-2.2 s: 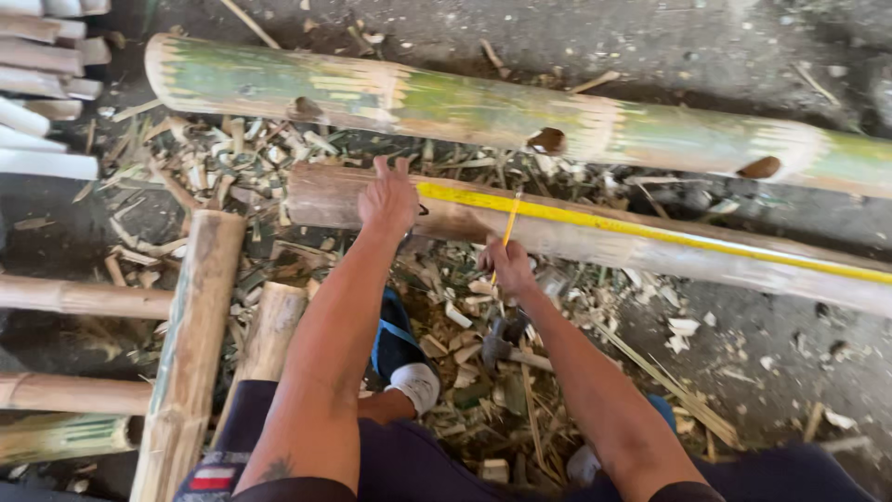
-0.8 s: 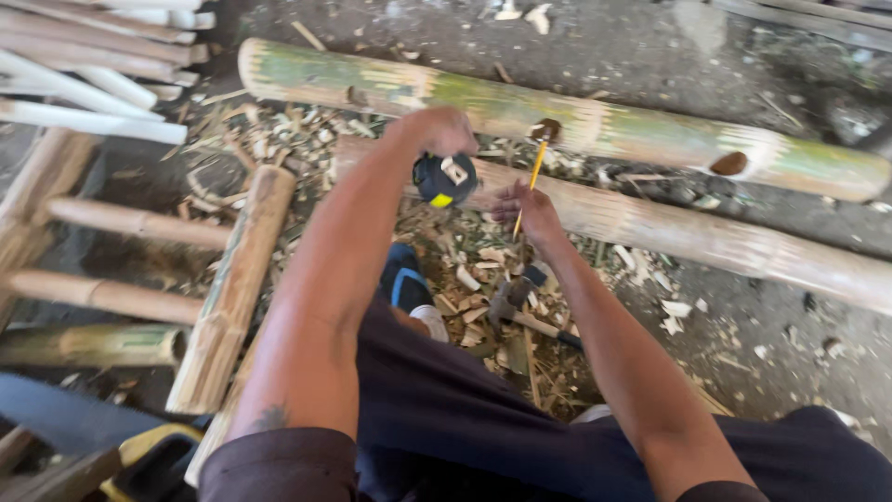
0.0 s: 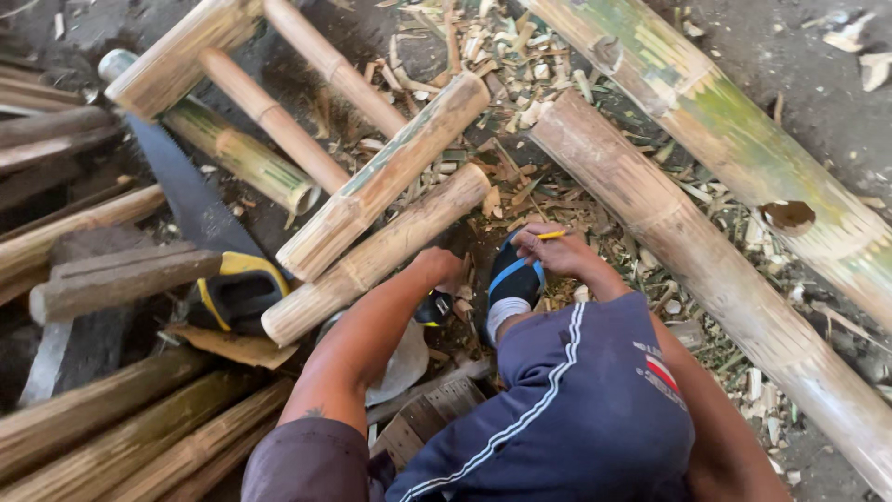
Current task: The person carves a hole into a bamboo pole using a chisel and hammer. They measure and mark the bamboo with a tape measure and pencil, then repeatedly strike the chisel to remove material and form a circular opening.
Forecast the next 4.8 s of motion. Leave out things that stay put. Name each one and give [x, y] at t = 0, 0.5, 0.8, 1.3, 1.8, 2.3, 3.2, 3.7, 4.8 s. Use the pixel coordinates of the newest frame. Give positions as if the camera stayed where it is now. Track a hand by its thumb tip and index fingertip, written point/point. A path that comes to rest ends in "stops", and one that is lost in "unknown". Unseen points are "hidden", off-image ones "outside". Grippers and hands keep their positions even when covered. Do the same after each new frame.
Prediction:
black and yellow tape measure: [435, 307] hidden hidden hidden hidden hidden hidden hidden [499, 338]
yellow pencil: [546, 236] [630, 244] [655, 254] [680, 315] [694, 341] [686, 334] [567, 230] [586, 225] hidden
long tan bamboo pole: [718, 279] [761, 297] [785, 335] [808, 391] [814, 389] [820, 374] [746, 325] [746, 325] [856, 402]
short hollow bamboo piece: [376, 255] [376, 255] [376, 255] [376, 255] [376, 255] [376, 255] [376, 255] [438, 215] [683, 276]
left hand: [447, 288]/[447, 281] [565, 188]/[597, 174] [595, 207]/[652, 187] [610, 266]/[663, 241] [615, 280]/[673, 253] [614, 289]/[673, 251] [476, 189]/[464, 169] [468, 219]/[474, 144] [633, 215]/[661, 204]
right hand: [521, 236]/[513, 243] [612, 244]/[636, 216] [642, 266]/[671, 221] [675, 325]/[698, 282] [680, 315]/[685, 312] [671, 305]/[682, 308] [538, 204]/[537, 199] [552, 203]/[545, 206] [693, 295]/[666, 280]

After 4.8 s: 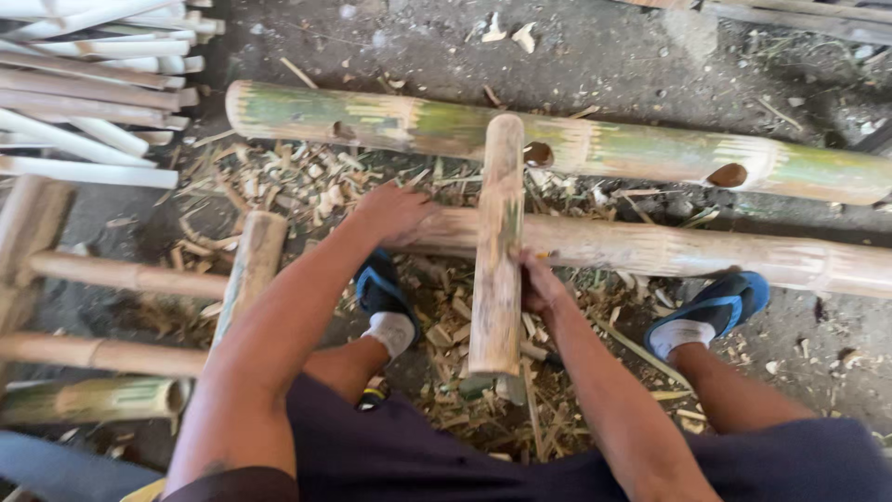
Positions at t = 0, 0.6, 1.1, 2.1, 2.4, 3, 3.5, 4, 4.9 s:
yellow pencil: hidden [618, 282] [594, 270] [511, 266] [506, 264] [514, 249] [506, 265] [500, 273] [495, 278]
long tan bamboo pole: [648, 248] [655, 268] [654, 268] [623, 255] stops
short hollow bamboo piece: [498, 244] [592, 212] [580, 188] [537, 112] [550, 97] [538, 86] [545, 100] [555, 105] [549, 99]
left hand: [420, 230]/[434, 209] [461, 275]/[480, 223] [470, 278]/[485, 222] [551, 191]/[506, 99] [550, 193]/[507, 104] [532, 204]/[484, 110] [538, 202]/[501, 117] [537, 209]/[511, 142] [535, 210]/[503, 128]
right hand: [509, 253]/[494, 254] [586, 269]/[582, 252] [553, 273]/[577, 229] [497, 261]/[514, 239] [494, 261]/[510, 236] [496, 258]/[507, 235] [497, 260]/[513, 235] [511, 252]/[511, 237] [507, 257]/[512, 239]

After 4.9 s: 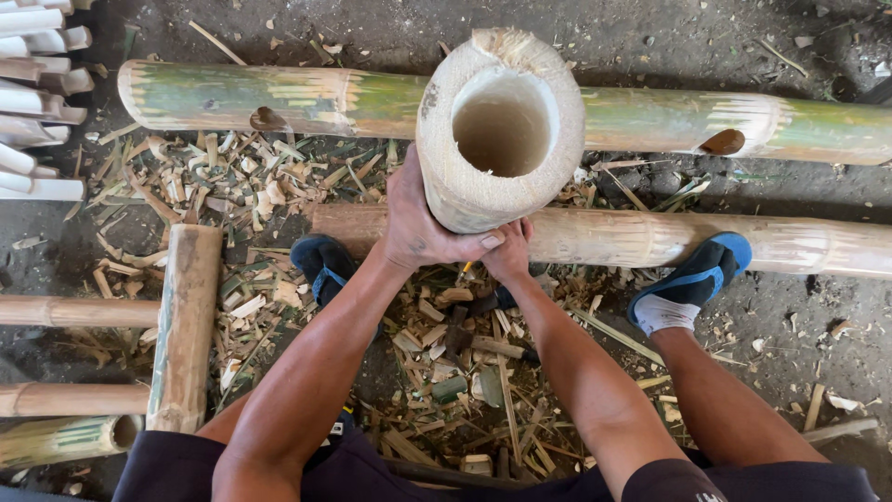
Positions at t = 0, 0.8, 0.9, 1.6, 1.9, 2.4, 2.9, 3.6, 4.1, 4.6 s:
yellow pencil: [467, 266] [459, 285] [445, 287] [511, 255] [483, 209] [439, 136] [392, 148] [484, 176] [481, 234] [379, 259]
short hollow bamboo piece: [491, 153] [498, 138] [500, 143] [514, 156] [515, 144] [517, 98] [481, 30] [437, 60] [378, 77] [252, 278]
left hand: [497, 236]/[452, 127] [495, 225]/[446, 111] [493, 229]/[448, 114] [495, 234]/[455, 122] [497, 233]/[456, 117] [491, 212]/[441, 93] [467, 151]/[417, 45] [457, 82]/[420, 8] [416, 98]/outside [280, 211]/[230, 194]
right hand: [478, 242]/[482, 222] [447, 288]/[450, 271] [434, 289]/[434, 261] [485, 250]/[484, 250] [509, 233]/[497, 225] [446, 150]/[434, 129] [434, 128]/[418, 117] [468, 178]/[466, 189] [472, 213]/[476, 231] [367, 274]/[382, 276]

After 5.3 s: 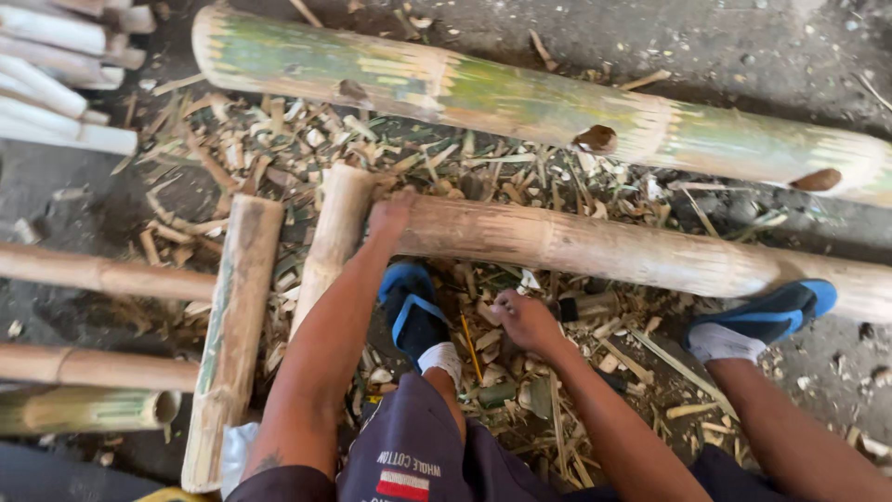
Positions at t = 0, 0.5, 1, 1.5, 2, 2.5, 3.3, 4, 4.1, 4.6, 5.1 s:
long tan bamboo pole: [641, 255] [676, 271] [681, 280] [725, 296] [723, 291] [705, 284] [689, 272] [687, 263] stops
wooden-handled chisel: [574, 307] [574, 307] [574, 307] [574, 307] [574, 307] [574, 307] [574, 307] [628, 329] [614, 306] [535, 171] [477, 196]
claw hammer: [569, 360] [569, 360] [569, 360] [569, 360] [569, 360] [569, 360] [569, 360] [569, 360] [569, 360] [569, 360] [555, 342]
left hand: [411, 190]/[395, 202] [415, 190]/[390, 180] [428, 183]/[403, 175] [461, 248]/[486, 195] [488, 263]/[525, 196] [481, 272]/[510, 213] [490, 288]/[511, 221] [579, 337]/[621, 297] [606, 350]/[646, 289] [563, 174]/[555, 155] [482, 176]/[474, 165]
right hand: [493, 305]/[500, 301] [574, 276]/[588, 271] [586, 280]/[609, 233] [576, 284]/[603, 244] [582, 287]/[612, 250] [588, 288]/[604, 252] [587, 297]/[594, 231] [623, 312]/[602, 300] [619, 289]/[593, 293] [558, 301]/[557, 302] [561, 357]/[554, 331]

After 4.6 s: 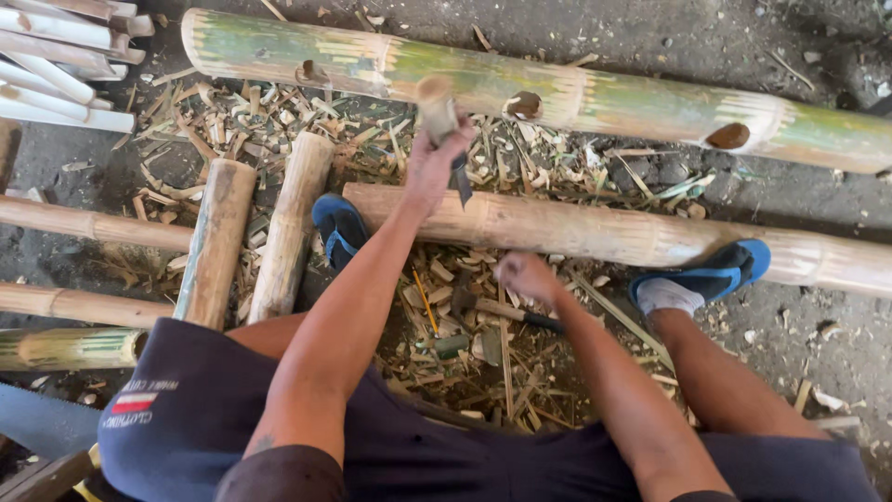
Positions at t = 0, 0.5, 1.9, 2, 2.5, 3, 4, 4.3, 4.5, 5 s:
wooden-handled chisel: [446, 137] [409, 168] [415, 172] [413, 175] [411, 162] [417, 175] [433, 191] [422, 184] [430, 191] [431, 180]
claw hammer: [505, 310] [501, 315] [473, 66] [429, 111] [374, 117] outside [313, 84] [407, 172] [459, 180] [553, 259]
left hand: [474, 141]/[471, 127] [416, 150]/[408, 141] [430, 163]/[428, 158] [431, 163]/[428, 157] [432, 160]/[428, 156] [423, 160]/[418, 159] [440, 171]/[437, 170] [438, 171]/[434, 168] [438, 172]/[431, 170] [422, 155]/[422, 158]
right hand: [497, 272]/[498, 274] [509, 331]/[504, 308] [484, 107]/[494, 72] [444, 140]/[466, 129] [401, 151]/[419, 132] [307, 18]/outside [368, 127]/[393, 120] [437, 182]/[441, 170] [476, 197]/[490, 197] [545, 266]/[553, 278]

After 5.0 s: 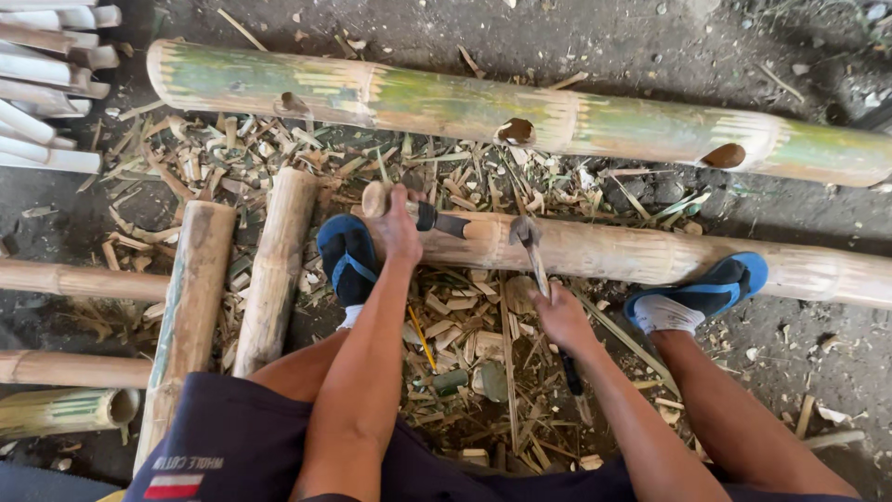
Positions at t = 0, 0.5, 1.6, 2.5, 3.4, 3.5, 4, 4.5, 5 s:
wooden-handled chisel: [411, 213] [400, 216] [485, 145] [534, 192] [558, 212] [556, 215] [552, 214] [550, 217] [529, 233]
claw hammer: [544, 286] [509, 209] [511, 226] [796, 264] [718, 248] [851, 295] [841, 244] [761, 247] [571, 279]
left hand: [400, 188]/[400, 191] [385, 191]/[385, 193] [502, 147]/[472, 135] [554, 212]/[559, 178] [553, 238]/[561, 213] [554, 240]/[561, 215] [548, 239]/[556, 215] [545, 243]/[554, 217] [522, 263]/[535, 225]
right hand: [536, 293]/[544, 303] [504, 223]/[512, 218] [504, 226]/[509, 227] [734, 264]/[742, 252] [703, 282]/[705, 276] [839, 260]/[849, 258] [756, 266]/[762, 261] [738, 265]/[755, 264] [565, 288]/[570, 284]

